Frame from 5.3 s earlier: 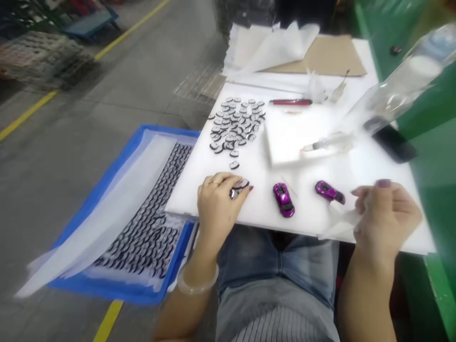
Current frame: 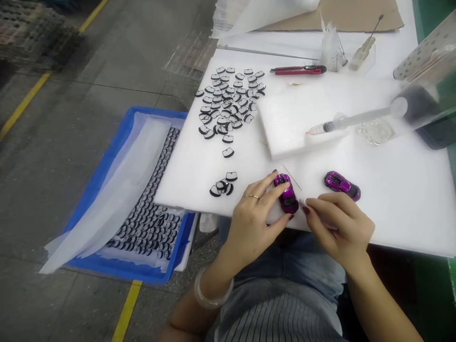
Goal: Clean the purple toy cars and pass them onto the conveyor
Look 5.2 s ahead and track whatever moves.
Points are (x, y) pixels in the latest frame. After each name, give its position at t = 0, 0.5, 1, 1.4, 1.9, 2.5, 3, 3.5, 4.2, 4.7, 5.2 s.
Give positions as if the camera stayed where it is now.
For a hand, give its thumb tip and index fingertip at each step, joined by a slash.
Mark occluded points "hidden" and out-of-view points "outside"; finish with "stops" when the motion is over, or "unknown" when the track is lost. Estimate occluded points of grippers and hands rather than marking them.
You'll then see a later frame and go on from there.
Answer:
purple toy car: (286, 193) (286, 195) (286, 195) outside outside stops
crumpled white tissue: (313, 213) (325, 233) (392, 190) stops
black smartphone: (427, 116) (427, 116) (427, 116) (427, 116) (423, 126) (347, 309) (296, 250) (296, 241) (297, 241) (318, 243) (316, 239)
left hand: (286, 211)/(288, 185) (286, 210)/(288, 187) (272, 190)/(281, 183) (353, 210)/(362, 190) (345, 212)/(358, 197) (307, 256)/(338, 271) (280, 220)/(285, 222) (282, 212)/(283, 212) (281, 212)/(284, 212) (299, 214)/(299, 212) (300, 216)/(298, 207)
right hand: (307, 207)/(304, 204) (321, 211)/(316, 208) (281, 202)/(289, 186) outside (416, 138)/outside (340, 250)/(347, 223) (320, 250)/(309, 239) (319, 235)/(315, 236) (323, 244)/(320, 238) (343, 237)/(346, 224) (322, 241)/(338, 220)

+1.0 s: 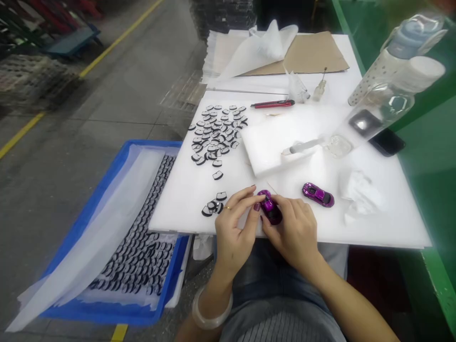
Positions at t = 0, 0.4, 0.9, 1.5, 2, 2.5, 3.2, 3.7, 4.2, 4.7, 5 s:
purple toy car: (269, 207) outside (439, 287) stops
black smartphone: (378, 133) (378, 133) (384, 136) (346, 316) (291, 261) (290, 251) (291, 251) (311, 251) (309, 247) stops
left hand: (256, 204)/(264, 197) (329, 214)/(334, 196) (324, 217)/(332, 202) (295, 263)/(328, 276) (272, 233)/(277, 234) (272, 225)/(274, 225) (272, 225)/(275, 225) (289, 225)/(290, 224) (291, 227)/(289, 219) (289, 225)/(290, 221) (288, 225)/(289, 223)
right hand: (266, 214)/(271, 198) (449, 247)/outside (373, 148)/(399, 126) (332, 256)/(334, 229) (312, 259)/(302, 249) (309, 243)/(306, 246) (314, 252)/(311, 247) (330, 243)/(333, 230) (313, 250)/(326, 227) stops

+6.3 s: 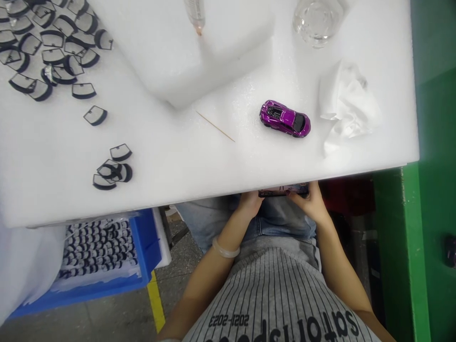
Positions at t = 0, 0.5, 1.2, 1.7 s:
right hand: (288, 192)/(302, 165) (305, 186)/(302, 177) (306, 180)/(306, 185) (304, 177)/(302, 178)

